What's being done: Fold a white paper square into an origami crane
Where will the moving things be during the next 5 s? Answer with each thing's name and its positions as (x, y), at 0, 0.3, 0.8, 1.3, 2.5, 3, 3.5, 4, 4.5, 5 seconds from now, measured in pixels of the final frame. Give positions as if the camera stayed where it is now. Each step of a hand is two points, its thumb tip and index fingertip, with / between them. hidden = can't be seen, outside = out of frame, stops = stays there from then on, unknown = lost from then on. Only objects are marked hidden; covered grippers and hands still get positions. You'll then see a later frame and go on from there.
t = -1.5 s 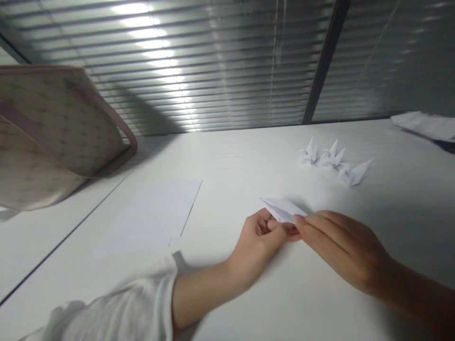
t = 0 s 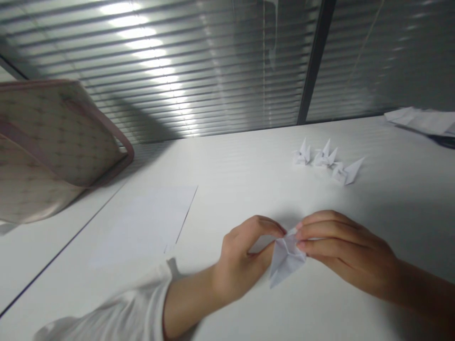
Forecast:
partly folded white origami paper: (287, 256) (289, 253) (294, 264) (301, 258) hidden hidden (298, 268) (292, 267) stops
left hand: (284, 243)/(284, 244) (283, 244)/(290, 247) (287, 253)/(292, 253) (294, 256)/(293, 256) unknown

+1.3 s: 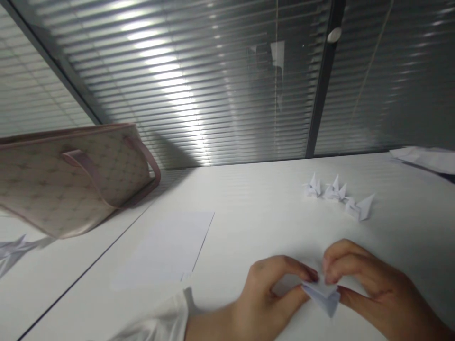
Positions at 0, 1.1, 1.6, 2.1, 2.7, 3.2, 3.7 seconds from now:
partly folded white origami paper: (323, 295) hidden hidden (321, 308) (315, 305) stops

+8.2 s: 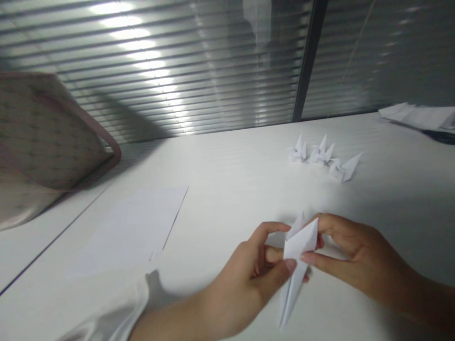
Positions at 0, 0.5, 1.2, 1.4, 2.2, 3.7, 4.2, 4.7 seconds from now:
partly folded white origami paper: (296, 260) (292, 226) (284, 254) (286, 257) (288, 253) (288, 251) (288, 253) (283, 253)
left hand: (304, 263)/(295, 241) (277, 228)/(263, 214) (269, 229)/(263, 206) (277, 269)/(288, 256) (277, 249)/(279, 258) (281, 249)/(298, 249) (264, 266)/(287, 238) (261, 264)/(285, 232)
right hand: (303, 251)/(305, 247) (303, 228)/(305, 213) (295, 265)/(278, 266) (299, 263)/(279, 263) (290, 243)/(297, 252) (293, 239)/(295, 239) (307, 258)/(288, 250) (305, 253)/(290, 253)

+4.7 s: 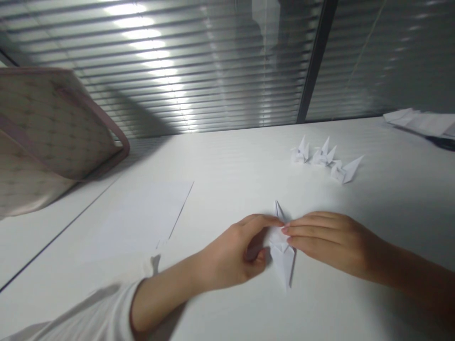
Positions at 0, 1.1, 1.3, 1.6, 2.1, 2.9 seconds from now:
partly folded white origami paper: (282, 245) (280, 232) (282, 232) (281, 222) (282, 224) (280, 220)
left hand: (261, 255)/(284, 227) (289, 266)/(287, 253) (284, 257)/(283, 254) (281, 243)/(286, 248) (273, 233)/(283, 228) (274, 234)/(284, 225)
right hand: (303, 246)/(288, 246) (300, 250)/(293, 259) (295, 249)/(292, 257) (288, 232)/(295, 240) (284, 222)/(287, 230) (286, 225)/(294, 226)

